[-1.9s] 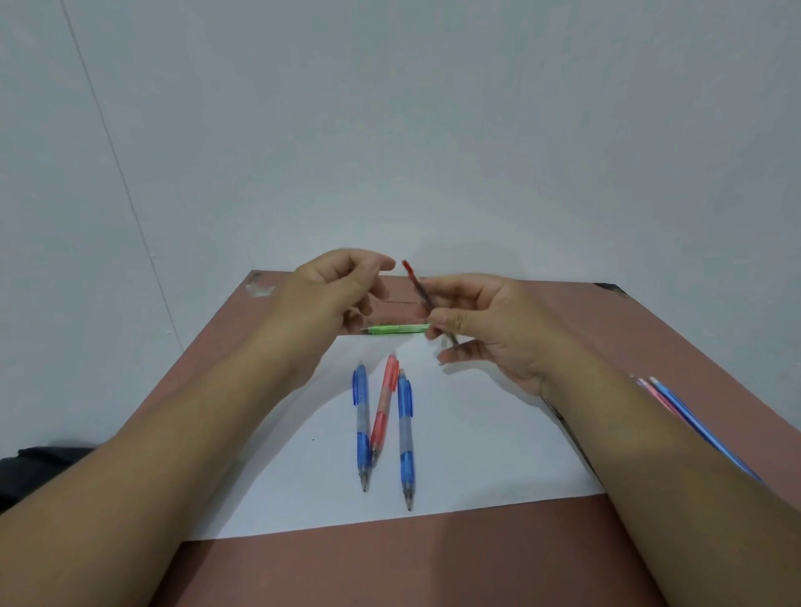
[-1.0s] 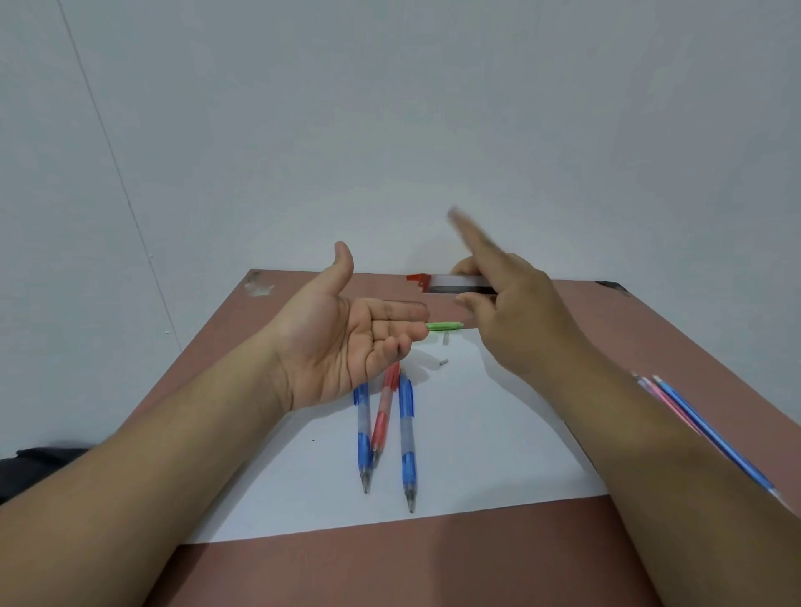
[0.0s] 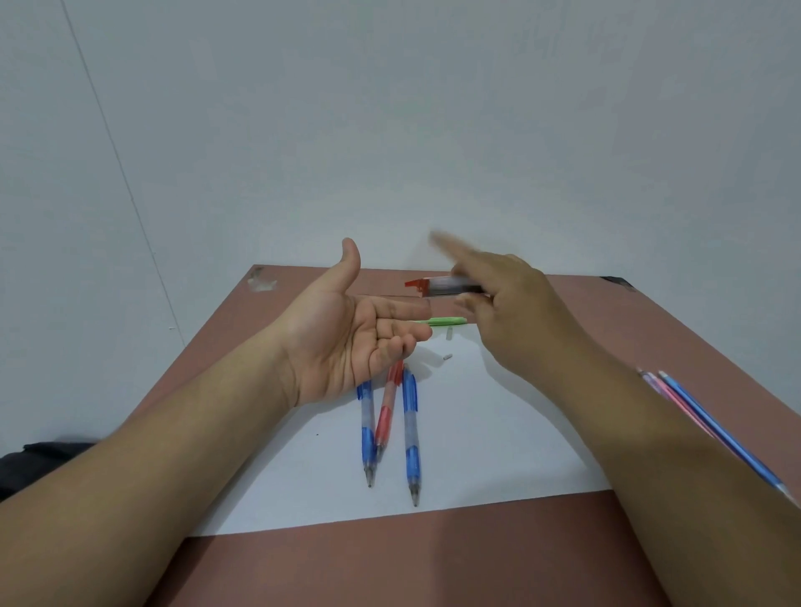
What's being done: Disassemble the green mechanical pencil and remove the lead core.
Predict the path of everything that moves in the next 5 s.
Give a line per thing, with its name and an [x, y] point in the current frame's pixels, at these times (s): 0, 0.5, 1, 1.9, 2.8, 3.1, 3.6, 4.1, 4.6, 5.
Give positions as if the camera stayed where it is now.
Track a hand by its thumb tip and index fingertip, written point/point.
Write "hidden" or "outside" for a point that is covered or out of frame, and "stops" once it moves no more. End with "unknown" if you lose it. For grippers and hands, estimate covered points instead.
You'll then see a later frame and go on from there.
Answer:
clear lead case with red cap: [453, 287] [454, 281] [444, 286] [445, 277] [465, 280] [469, 282] [464, 289] [448, 289] [466, 286] [486, 272]
thin pencil lead: hidden hidden hidden hidden [402, 278] [370, 267] [415, 292] [412, 283] [371, 248] [374, 253]
left hand: [353, 237]/[432, 320] [352, 237]/[432, 323] [351, 236]/[432, 321] [402, 294]/[410, 304] [368, 276]/[377, 283] [340, 259]/[349, 274] [391, 273]/[395, 286] [380, 258]/[386, 272] [333, 245]/[343, 252] [336, 250]/[347, 257]
right hand: [466, 294]/[421, 233] [474, 285]/[422, 221] [480, 281]/[405, 247] [467, 286]/[423, 222] [474, 289]/[455, 230] [477, 293]/[463, 236] [455, 298]/[445, 255] [434, 304]/[438, 230] [448, 294]/[458, 225] [465, 281]/[501, 214]

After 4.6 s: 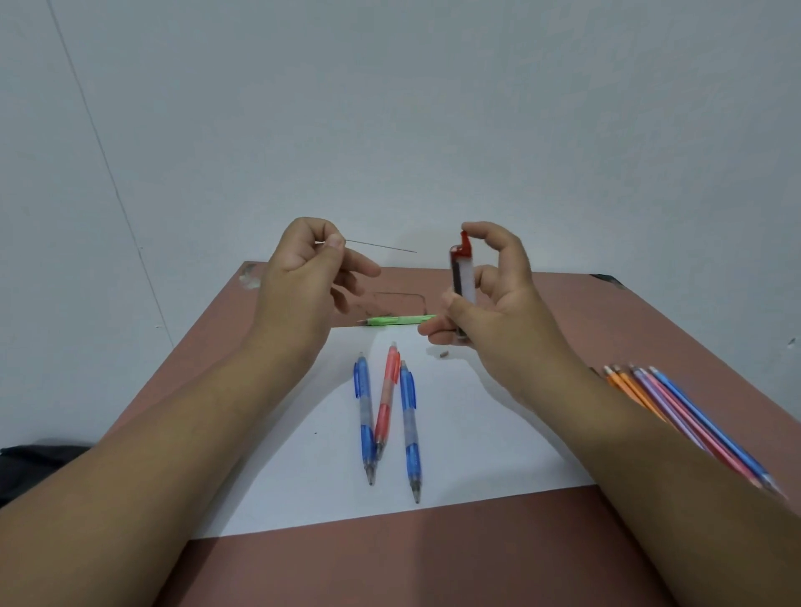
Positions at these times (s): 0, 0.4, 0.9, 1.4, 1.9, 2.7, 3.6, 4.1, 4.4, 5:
clear lead case with red cap: [464, 283] [484, 269] [464, 298] [468, 402] stops
green mechanical pencil: [407, 320] [407, 320] [407, 320] [407, 320] [407, 320] [424, 320] [390, 289] [394, 287] [402, 293] [403, 293]
thin pencil lead: [369, 245] [372, 250] [373, 251] [375, 255] [424, 290] [469, 281] [428, 288] [425, 284] [425, 293] [429, 290]
left hand: [330, 242]/[341, 248] [333, 246]/[345, 254] [332, 248]/[343, 255] [339, 245]/[351, 258] [400, 273]/[405, 284] [411, 309]/[411, 310] [383, 301]/[389, 299] [391, 292]/[403, 300] [394, 299]/[412, 299] [400, 297]/[412, 299]
right hand: [447, 292]/[457, 222] [463, 278]/[499, 212] [444, 302]/[449, 251] [427, 380]/[412, 365] [436, 309]/[432, 294] [466, 293]/[460, 294] [457, 287]/[452, 275] [448, 298]/[448, 275] [441, 306]/[439, 283] [444, 297]/[446, 266]

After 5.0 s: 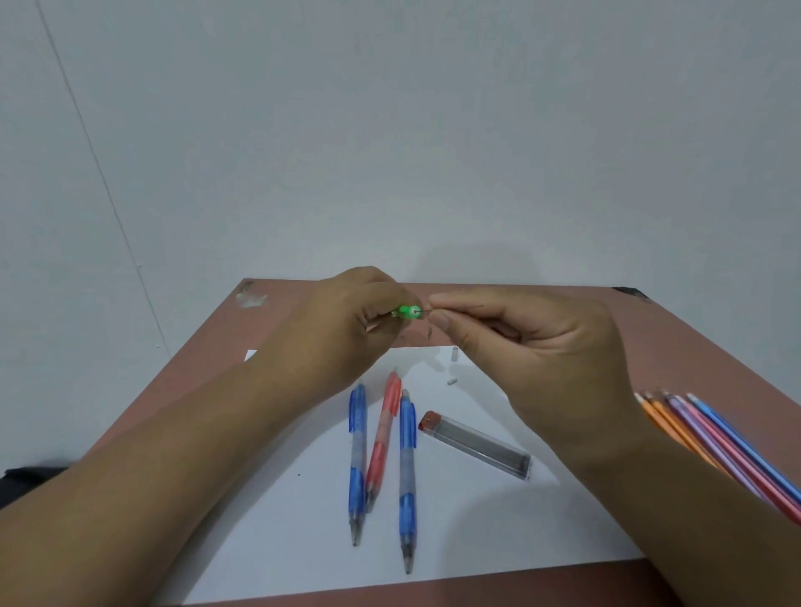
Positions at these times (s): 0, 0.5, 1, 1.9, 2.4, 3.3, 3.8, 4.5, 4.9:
green mechanical pencil: [402, 312] [402, 315] [416, 311] [410, 290] [425, 308] [426, 300] [429, 307] stops
left hand: [399, 316]/[412, 319] [403, 319]/[420, 312] [416, 324]/[426, 316] [404, 314]/[413, 293] [405, 323]/[425, 301] [412, 320]/[439, 283] [411, 324]/[431, 298] stops
right hand: [443, 318]/[444, 282] [446, 314]/[439, 295] [447, 313]/[446, 267] [468, 306]/[454, 269] [479, 283]/[468, 282] [480, 286]/[475, 249] [484, 279]/[476, 263] [491, 277]/[483, 281] [483, 284]/[469, 280]

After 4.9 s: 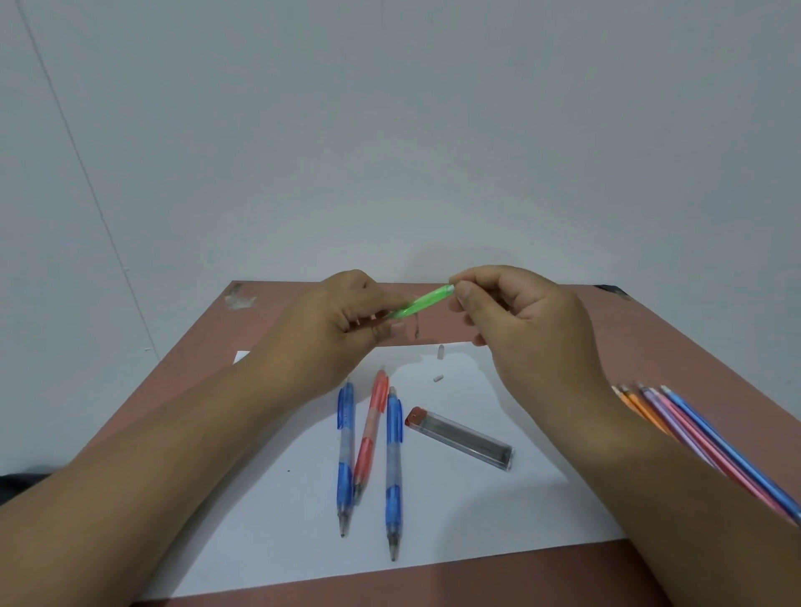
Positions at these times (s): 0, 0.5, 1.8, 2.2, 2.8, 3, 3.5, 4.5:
green mechanical pencil: [413, 308] [410, 303] [389, 306] [394, 309] [395, 313] [395, 315] [396, 318] [387, 309]
small white pencil eraser: [438, 378] [438, 378] [437, 376] [433, 322] [436, 309] [438, 318] [440, 325] [430, 302]
left hand: [394, 320]/[415, 294] [394, 317]/[419, 285] [366, 311]/[392, 300] [370, 314]/[397, 305] [364, 315]/[395, 307] [364, 317]/[392, 302] [372, 321]/[399, 303] [359, 314]/[387, 296]
right hand: [466, 284]/[452, 280] [466, 289]/[453, 268] [440, 367]/[439, 378] [441, 321]/[438, 326] [449, 309]/[448, 284] [456, 315]/[444, 290] [454, 320]/[444, 296] [449, 351]/[437, 325]

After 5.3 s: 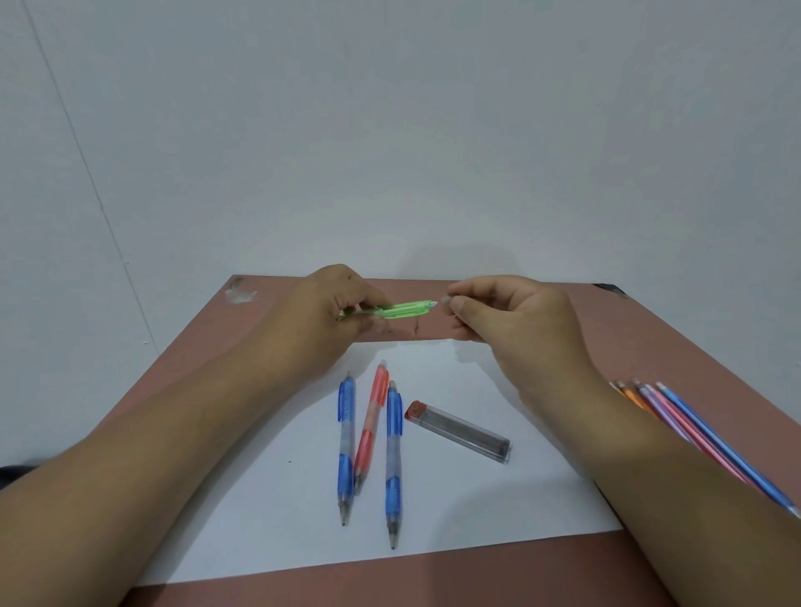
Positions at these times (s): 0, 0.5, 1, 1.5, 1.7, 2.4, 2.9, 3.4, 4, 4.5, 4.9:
green mechanical pencil: [389, 312] [392, 311] [402, 308] [473, 288] [496, 302] [481, 281] [489, 282] stops
small clear pencil cap: [447, 302] [444, 302] [489, 280] [537, 257] hidden hidden hidden hidden hidden hidden hidden
left hand: [374, 314]/[392, 300] [375, 316]/[396, 301] [379, 318]/[402, 299] [405, 279]/[426, 304] [382, 262]/[428, 321] [374, 260]/[436, 324] [370, 262]/[436, 323] [373, 265]/[436, 323] stops
right hand: [454, 304]/[450, 294] [454, 304]/[451, 294] [452, 300]/[447, 299] [518, 250]/[499, 261] [547, 246]/[527, 259] [533, 236]/[526, 260] [544, 237]/[535, 263] [549, 242]/[540, 268] stops

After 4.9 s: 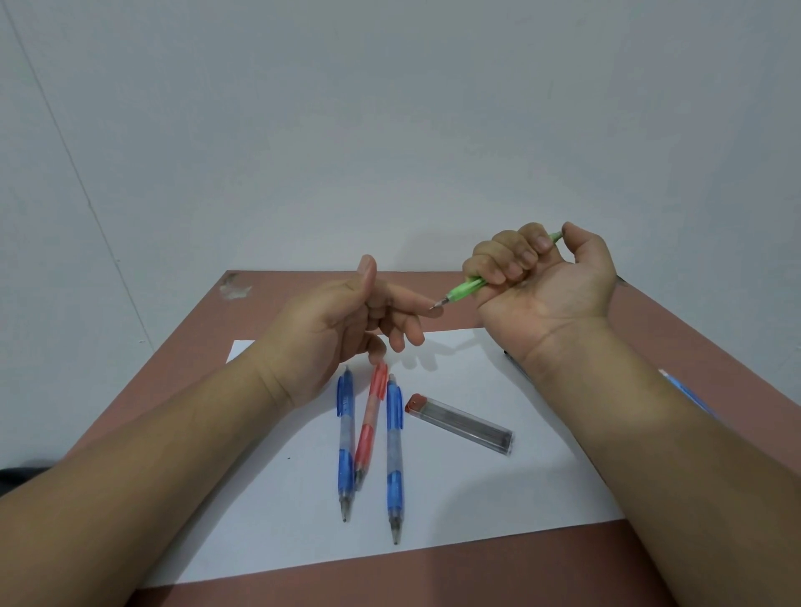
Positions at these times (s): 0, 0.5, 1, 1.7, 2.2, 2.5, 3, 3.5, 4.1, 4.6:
green mechanical pencil: [494, 273] [497, 274] [496, 274] [480, 301] [478, 299] [477, 299] [474, 299] [465, 289] [455, 275] [673, 319]
small clear pencil cap: hidden hidden hidden hidden hidden hidden hidden [513, 246] [458, 212] hidden
left hand: [370, 259]/[432, 311] [371, 260]/[433, 312] [372, 261]/[433, 312] [363, 255]/[410, 304] [414, 338]/[430, 341] [414, 360]/[436, 345] [422, 353]/[437, 345] [418, 335]/[427, 331] [427, 346]/[411, 347] [523, 396]/[497, 350]
right hand: [551, 228]/[542, 253] [551, 231]/[546, 254] [551, 231]/[546, 256] [521, 255]/[520, 276] [518, 252]/[517, 272] [515, 251]/[516, 272] [516, 251]/[515, 271] [507, 230]/[490, 258] [445, 244]/[450, 245] [674, 313]/[661, 314]

